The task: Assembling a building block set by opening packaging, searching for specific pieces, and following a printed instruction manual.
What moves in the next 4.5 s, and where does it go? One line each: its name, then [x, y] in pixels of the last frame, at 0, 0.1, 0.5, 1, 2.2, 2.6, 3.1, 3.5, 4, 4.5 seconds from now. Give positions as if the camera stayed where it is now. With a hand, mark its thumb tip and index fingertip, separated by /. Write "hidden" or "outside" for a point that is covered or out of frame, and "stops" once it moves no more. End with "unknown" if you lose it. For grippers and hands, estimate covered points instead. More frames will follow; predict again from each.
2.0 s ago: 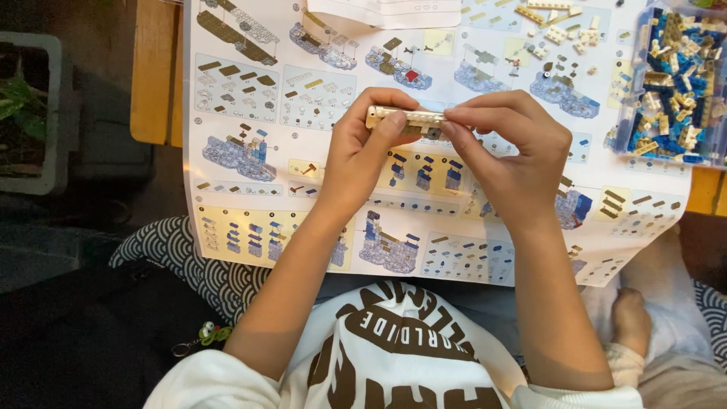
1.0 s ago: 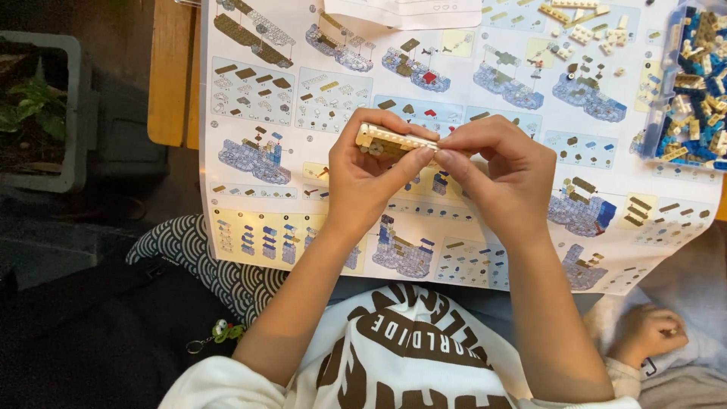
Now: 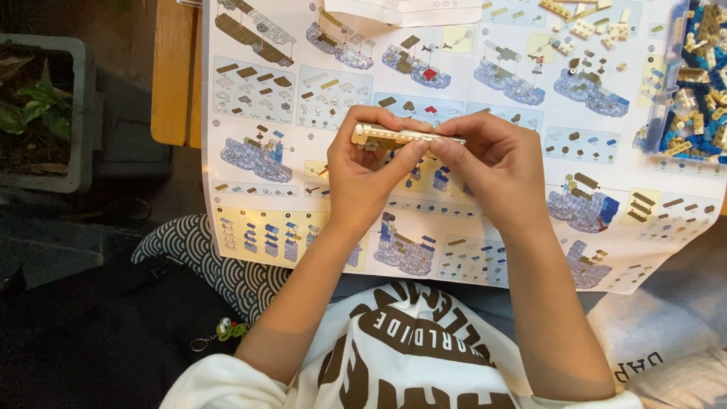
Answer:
cream and brown block assembly: [406, 137] [407, 138] [407, 137] [405, 136] [415, 159] [419, 141] [426, 131] [432, 132] [442, 129] [439, 124]
tiny white block piece: hidden hidden hidden hidden hidden hidden hidden hidden [552, 36] [487, 113]
left hand: [431, 144]/[399, 128] [430, 145]/[400, 131] [432, 144]/[404, 130] [425, 142]/[399, 125] [447, 167]/[414, 155] [441, 150]/[405, 121] [438, 133]/[407, 103] [441, 133]/[411, 124] [441, 130]/[420, 123] [439, 126]/[436, 107]
right hand: [433, 146]/[434, 136] [433, 146]/[436, 135] [432, 146]/[437, 133] [439, 135]/[438, 129] [452, 160]/[454, 150] [446, 150]/[452, 135] [600, 57]/[596, 54] [556, 26]/[568, 28] [559, 29]/[570, 33] [492, 111]/[499, 111]

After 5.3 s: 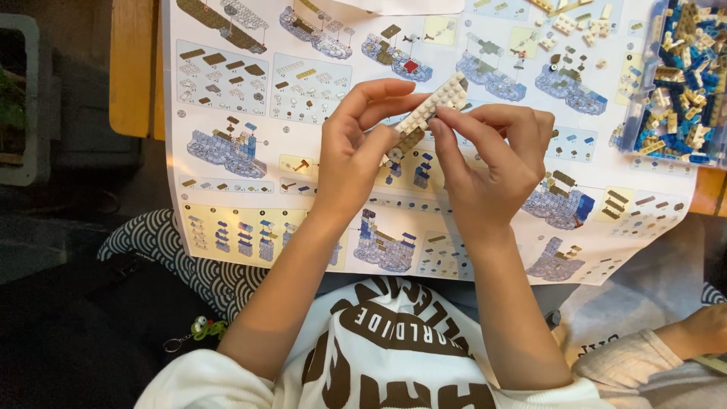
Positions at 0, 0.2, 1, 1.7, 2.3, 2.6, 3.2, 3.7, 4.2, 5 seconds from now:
cream and brown block assembly: [420, 117] [421, 117] [427, 117] [424, 114] [425, 121] [427, 122] [425, 122] [431, 148] [427, 125] [426, 117]
left hand: [391, 132]/[411, 95] [415, 119]/[412, 90] [420, 116]/[410, 98] [419, 117]/[407, 108] [412, 118]/[404, 114] [415, 122]/[402, 119] [415, 124]/[400, 119] [436, 155]/[413, 117] [446, 141]/[424, 102] [442, 127]/[407, 81]
right hand: [440, 112]/[444, 108] [438, 114]/[442, 110] [440, 112]/[443, 109] [435, 112]/[440, 103] [431, 119]/[451, 90] [430, 124]/[440, 115] [431, 124]/[444, 114] [442, 154]/[453, 148] [443, 140]/[447, 137] [568, 18]/[580, 14]

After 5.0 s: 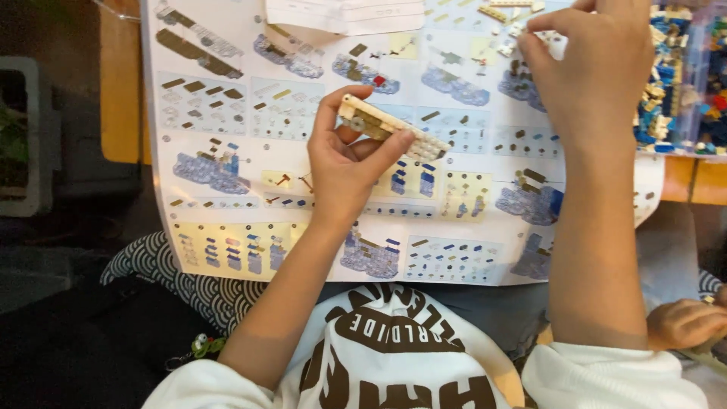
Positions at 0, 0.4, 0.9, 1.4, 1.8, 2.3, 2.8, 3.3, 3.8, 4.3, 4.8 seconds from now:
cream and brown block assembly: [392, 128] [395, 133] [393, 133] [393, 134] [392, 134] [392, 135] [392, 135] [391, 135] [387, 138] [362, 121] [286, 123]
small cream block plate: hidden [518, 34] [516, 41] [521, 35] [520, 34] [522, 34] [520, 36] [520, 37] [521, 35] [507, 46] hidden
left hand: [408, 137]/[372, 97] [411, 143]/[383, 108] [411, 141]/[387, 116] [409, 144]/[386, 118] [408, 141]/[386, 119] [408, 142]/[386, 122] [407, 141]/[384, 121] [405, 143]/[382, 123] [401, 140]/[377, 127] [372, 119]/[351, 113] [291, 114]/[297, 68]
right hand: [525, 27]/[535, 23] [524, 29]/[537, 30] [519, 30]/[531, 41] [519, 29]/[532, 33] [527, 30]/[534, 27] [526, 29]/[537, 33] [521, 34]/[532, 37] [522, 39]/[530, 42] [520, 33]/[530, 41] [510, 50]/[523, 49] [354, 79]/[321, 47]

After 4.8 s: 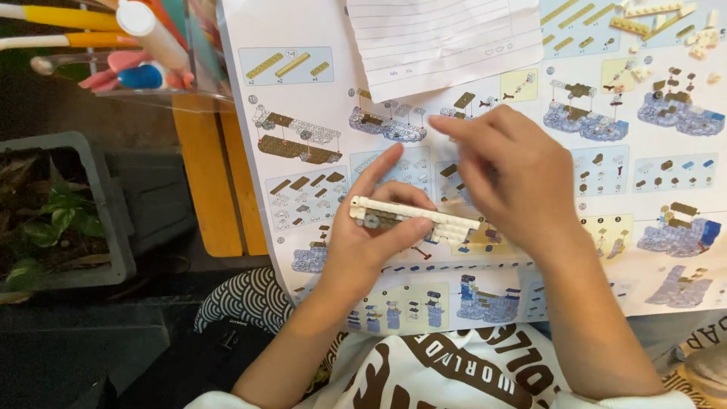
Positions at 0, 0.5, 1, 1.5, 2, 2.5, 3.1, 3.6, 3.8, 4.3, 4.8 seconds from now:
cream and brown block assembly: [412, 219] [409, 213] [409, 212] [410, 211] [411, 212] [414, 215] [409, 207] [472, 234] [476, 234] [488, 221] [486, 219]
left hand: [428, 221]/[402, 145] [423, 216]/[390, 133] [422, 216]/[390, 131] [424, 217]/[391, 130] [424, 218]/[392, 133] [427, 221]/[394, 133] [429, 207]/[401, 138] [494, 236]/[473, 205] [498, 234]/[476, 205] [519, 224]/[500, 201] [517, 222]/[499, 202]
right hand: [469, 146]/[433, 122] [465, 141]/[410, 121] [460, 147]/[412, 132] [469, 155]/[422, 132] [469, 151]/[420, 129] [463, 151]/[415, 130] [466, 149]/[419, 125] [543, 219]/[513, 213] [541, 218]/[515, 213] [555, 207]/[522, 200] [562, 206]/[522, 201]

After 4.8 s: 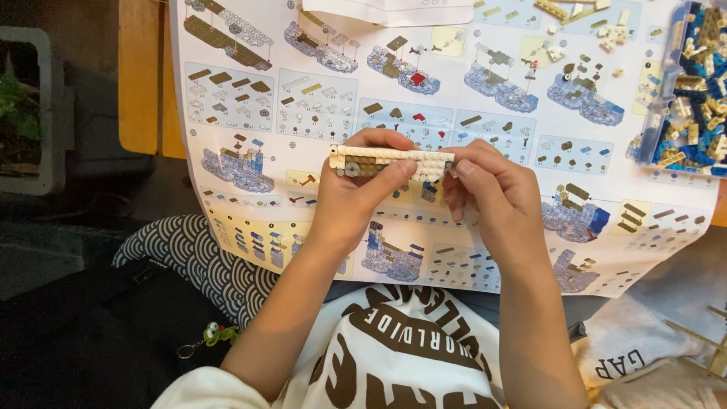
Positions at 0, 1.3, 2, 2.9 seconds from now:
left hand: [415, 164]/[406, 147] [419, 162]/[412, 144] [421, 161]/[413, 144] [430, 170]/[422, 149]

